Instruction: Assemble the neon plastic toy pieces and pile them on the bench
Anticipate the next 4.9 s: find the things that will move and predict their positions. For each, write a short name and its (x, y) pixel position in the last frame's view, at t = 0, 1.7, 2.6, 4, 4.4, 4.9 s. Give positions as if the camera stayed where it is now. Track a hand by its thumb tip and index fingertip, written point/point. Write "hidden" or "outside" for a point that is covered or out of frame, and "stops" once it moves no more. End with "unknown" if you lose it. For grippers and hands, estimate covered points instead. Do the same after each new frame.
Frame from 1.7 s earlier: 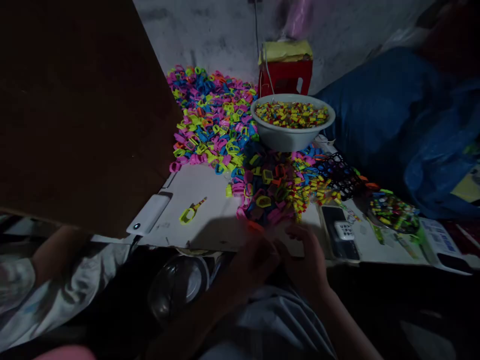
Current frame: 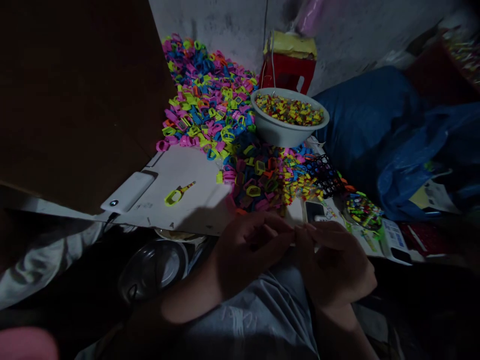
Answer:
left hand: (294, 236)/(290, 238) (291, 249)/(293, 245) (279, 238)/(282, 238) (263, 234)/(263, 235) (269, 232)/(267, 232) (268, 230)/(268, 233)
right hand: (297, 232)/(303, 238) (300, 242)/(294, 247) (306, 229)/(297, 247) (273, 227)/(269, 239) (274, 225)/(272, 236) (273, 224)/(271, 233)

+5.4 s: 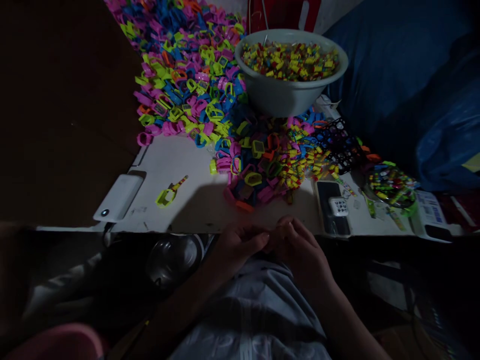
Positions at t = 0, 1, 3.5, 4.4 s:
left hand: (273, 236)/(272, 242) (282, 255)/(285, 245) (259, 251)/(267, 247) (255, 245)/(255, 246)
right hand: (287, 224)/(281, 232) (296, 224)/(301, 243) (242, 291)/(241, 270) (265, 234)/(264, 249)

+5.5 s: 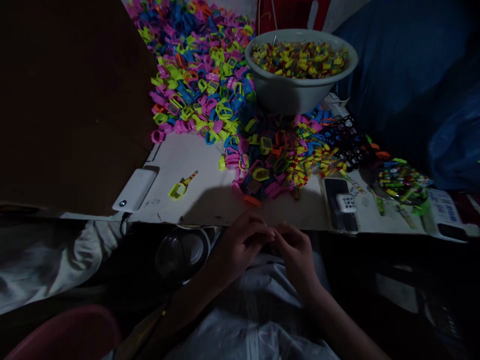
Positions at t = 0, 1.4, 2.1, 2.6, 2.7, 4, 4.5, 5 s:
orange plastic toy frame: (252, 200) (252, 200) (252, 200) (252, 200) (252, 200) (251, 200) (251, 216) (243, 218)
left hand: (268, 238)/(273, 236) (268, 255)/(274, 253) (259, 264)/(274, 256) (273, 245)/(269, 236) (273, 246)/(270, 239) (247, 201)/(252, 193) (250, 220)/(252, 211) (247, 219)/(243, 209)
right hand: (270, 231)/(270, 240) (261, 249)/(267, 250) (269, 240)/(272, 235) (266, 235)/(273, 231) (265, 236)/(266, 229) (299, 198)/(290, 195) (282, 206)/(279, 206) (296, 214)/(292, 214)

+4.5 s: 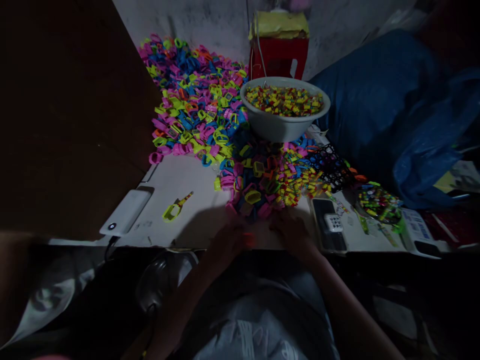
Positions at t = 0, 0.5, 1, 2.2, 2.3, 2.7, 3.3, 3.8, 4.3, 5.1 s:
orange plastic toy frame: (247, 239) (240, 241) (244, 254) (244, 263) (243, 264) (231, 261) (165, 213) stops
pink plastic toy frame: hidden hidden hidden hidden hidden hidden (230, 211) (230, 225) (243, 251) (242, 262)
yellow and red striped stick: hidden hidden hidden (258, 273) (258, 275) (254, 263) (174, 202) (179, 197) stops
left hand: (246, 243)/(248, 233) (243, 242)/(239, 231) (249, 262)/(244, 242) (254, 267)/(252, 258) (254, 266)/(251, 264) (237, 258)/(240, 258) (203, 213)/(198, 200) (229, 229)/(230, 214) (259, 268)/(254, 238) (257, 270)/(255, 255)
right hand: (276, 228)/(273, 227) (289, 236)/(286, 235) (278, 275)/(272, 267) (263, 272)/(263, 276) (264, 273)/(264, 279) (272, 268)/(270, 252) (291, 239)/(289, 230) (267, 254)/(262, 249) (272, 258)/(268, 251) (259, 268)/(260, 270)

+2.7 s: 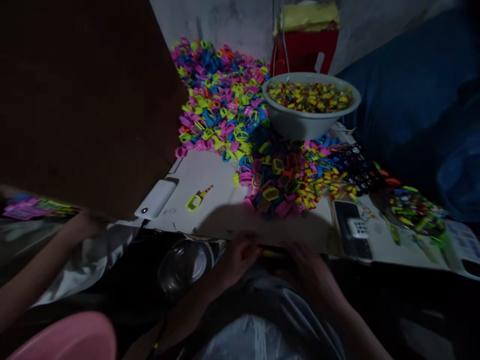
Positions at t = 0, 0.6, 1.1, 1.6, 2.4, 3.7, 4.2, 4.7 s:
orange plastic toy frame: (247, 251) (186, 200) (191, 196) stops
pink plastic toy frame: hidden (247, 204) (248, 216) (262, 243) (260, 252) (200, 195) stops
pink plastic toy frame: hidden hidden hidden hidden hidden hidden (270, 219) (271, 235)
yellow and red striped stick: (271, 254) (196, 190) (201, 185) stops
yellow and red striped stick: hidden hidden (289, 244) (295, 249) hidden (206, 184) stops
yellow and red striped stick: hidden hidden hidden hidden hidden (307, 227) (291, 223) (305, 243)
left hand: (253, 249)/(256, 249) (222, 204)/(218, 191) (247, 219)/(248, 206) (277, 258)/(272, 230) (273, 262)/(271, 248) unknown
right hand: (287, 264)/(285, 247) (309, 237)/(306, 229) (284, 248)/(278, 243) (291, 251)/(286, 244) (275, 260)/(276, 263) (302, 232)/(297, 229) (284, 231)/(278, 222) (292, 249)/(286, 241)

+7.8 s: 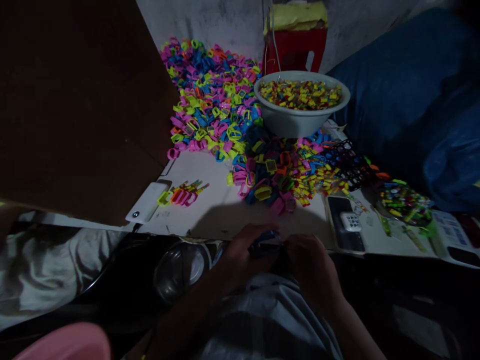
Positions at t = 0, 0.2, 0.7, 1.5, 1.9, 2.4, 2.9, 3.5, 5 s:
blue plastic toy frame: (263, 243) (265, 248) (262, 250) (177, 187) (232, 186) (223, 186) (196, 178) (200, 173) (200, 173)
blue plastic toy frame: hidden hidden hidden hidden hidden (236, 202) (245, 212) (262, 231) (266, 241)
yellow and red striped stick: hidden hidden hidden (193, 185) (223, 176) (218, 174) (191, 167) stops
left hand: (276, 257)/(277, 228) (276, 261)/(279, 230) (271, 263)/(269, 241) (186, 190)/(177, 184) (250, 198)/(249, 192) (235, 206)/(237, 197) (201, 190)/(198, 184) (271, 245)/(267, 219) (274, 254)/(273, 227)
right hand: (292, 251)/(289, 243) (291, 251)/(288, 249) (283, 259)/(282, 265) (301, 212)/(301, 207) (307, 220)/(297, 214) (295, 229)/(291, 230) (301, 232)/(295, 227) (286, 239)/(283, 231) (290, 251)/(284, 246)

